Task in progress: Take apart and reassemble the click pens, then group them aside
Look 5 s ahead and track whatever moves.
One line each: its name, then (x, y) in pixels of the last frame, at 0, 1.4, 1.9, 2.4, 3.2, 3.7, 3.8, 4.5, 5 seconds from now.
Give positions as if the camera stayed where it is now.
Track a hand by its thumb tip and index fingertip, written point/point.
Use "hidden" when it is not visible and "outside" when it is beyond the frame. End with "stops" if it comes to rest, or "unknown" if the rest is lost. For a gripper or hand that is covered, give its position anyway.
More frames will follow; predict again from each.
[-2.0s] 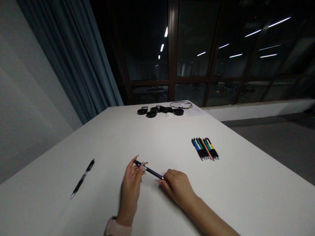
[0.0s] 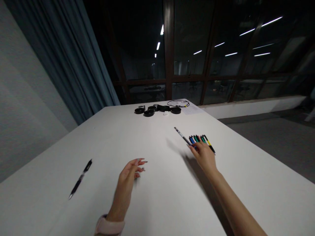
dark click pen: (184, 138) (210, 145) stops
black click pen with clear middle: (81, 178) (81, 178) (83, 178) (85, 179) (157, 172) (159, 172) (159, 170) (151, 164) (146, 168)
left hand: (139, 160)/(142, 160) (117, 163)/(112, 160) unknown
right hand: (190, 144)/(191, 148) (217, 147)/(221, 146) (216, 146)/(221, 144) (215, 145)/(219, 142) (170, 163)/(170, 166) (153, 183)/(162, 186) (156, 181)/(162, 184) (161, 164)/(162, 182) (161, 163)/(162, 183)

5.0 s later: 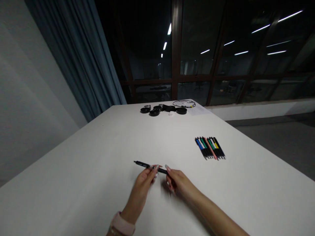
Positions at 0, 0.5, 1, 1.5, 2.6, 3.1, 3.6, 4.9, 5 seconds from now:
black click pen with clear middle: (153, 168) (150, 167) (152, 168) (151, 168) (150, 168) (151, 169) (149, 167) (152, 175) (154, 177)
left hand: (158, 168)/(160, 167) (156, 166)/(159, 168) (156, 166)/(159, 168) (157, 166)/(158, 171) (155, 166)/(158, 168) (157, 167)/(158, 171) (154, 166)/(156, 168) (157, 172)/(149, 185) (157, 173)/(151, 186)
right hand: (167, 164)/(168, 184) (163, 172)/(165, 182) (167, 168)/(165, 161) (167, 166)/(164, 164) (166, 170)/(164, 163) (167, 166)/(164, 163) (167, 172)/(164, 163) (176, 166)/(174, 166) (175, 167)/(174, 167)

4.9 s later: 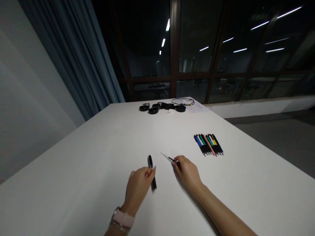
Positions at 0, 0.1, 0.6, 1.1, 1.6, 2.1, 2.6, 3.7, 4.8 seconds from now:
thin pen ink refill: (168, 158) (167, 159) (160, 165) (159, 165) (160, 165) (161, 165) stops
left hand: (156, 168)/(149, 181) (156, 169)/(151, 182) (157, 166)/(153, 177) (156, 166)/(153, 177) (157, 165)/(153, 176) (158, 166)/(154, 176) (159, 164)/(154, 176) (139, 161)/(137, 174) (154, 168)/(151, 176)
right hand: (175, 162)/(174, 162) (174, 163)/(173, 164) (168, 173)/(166, 172) (168, 173)/(164, 168) (168, 167)/(166, 167) (166, 170)/(165, 171) (168, 169)/(165, 168) (182, 158)/(180, 154) (172, 165)/(167, 157)

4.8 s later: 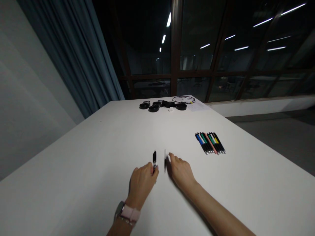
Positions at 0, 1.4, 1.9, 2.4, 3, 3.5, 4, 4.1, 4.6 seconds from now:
black click pen with clear middle: (155, 167) (153, 163) (143, 154) (143, 155) (128, 156) (129, 155) (152, 164) (152, 164) (149, 163)
thin pen ink refill: (165, 162) (165, 162) (166, 160) (164, 158) (153, 163) (156, 163) (160, 162) (161, 161) (167, 159)
left hand: (157, 166)/(153, 174) (154, 163)/(152, 174) (147, 153)/(150, 160) (148, 154)/(150, 162) (132, 153)/(136, 157) (135, 153)/(138, 158) (156, 159)/(158, 163) (155, 157)/(158, 163) (151, 155)/(154, 164)
right hand: (174, 163)/(169, 155) (173, 159)/(168, 153) (161, 167)/(168, 166) (167, 164)/(168, 168) (161, 170)/(164, 173) (164, 169)/(167, 175) (168, 155)/(171, 166) stops

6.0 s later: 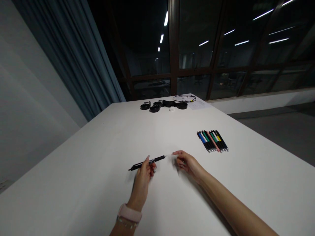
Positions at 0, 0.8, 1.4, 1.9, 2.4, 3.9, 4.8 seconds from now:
black click pen with clear middle: (147, 163) (147, 163) (149, 163) (149, 163) (149, 164) (152, 166) (154, 166)
silver cone pen tip: hidden (183, 155) (176, 154) (171, 155) (171, 156) hidden hidden
left hand: (150, 154)/(152, 164) (151, 155)/(153, 164) (152, 153)/(153, 165) (153, 154)/(155, 165) (152, 155)/(155, 166) (157, 156)/(160, 166) (160, 159)/(162, 168)
right hand: (176, 154)/(174, 155) (181, 146)/(178, 158) (176, 153)/(175, 152) (174, 154)/(170, 154) (174, 155)/(173, 156) (169, 157)/(170, 163) (172, 156)/(177, 167)

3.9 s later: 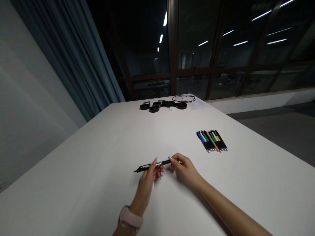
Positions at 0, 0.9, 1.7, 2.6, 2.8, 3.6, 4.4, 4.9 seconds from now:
left hand: (158, 156)/(160, 166) (160, 159)/(162, 168) (158, 159)/(162, 169) (158, 159)/(159, 171) (156, 159)/(158, 171) (157, 161)/(161, 172) (157, 159)/(158, 176) (158, 161)/(160, 177)
right hand: (170, 157)/(171, 163) (173, 156)/(178, 167) (173, 155)/(176, 171) (171, 161)/(174, 170) (171, 163)/(173, 170) (171, 159)/(174, 172) (166, 169)/(169, 173) (169, 160)/(172, 180)

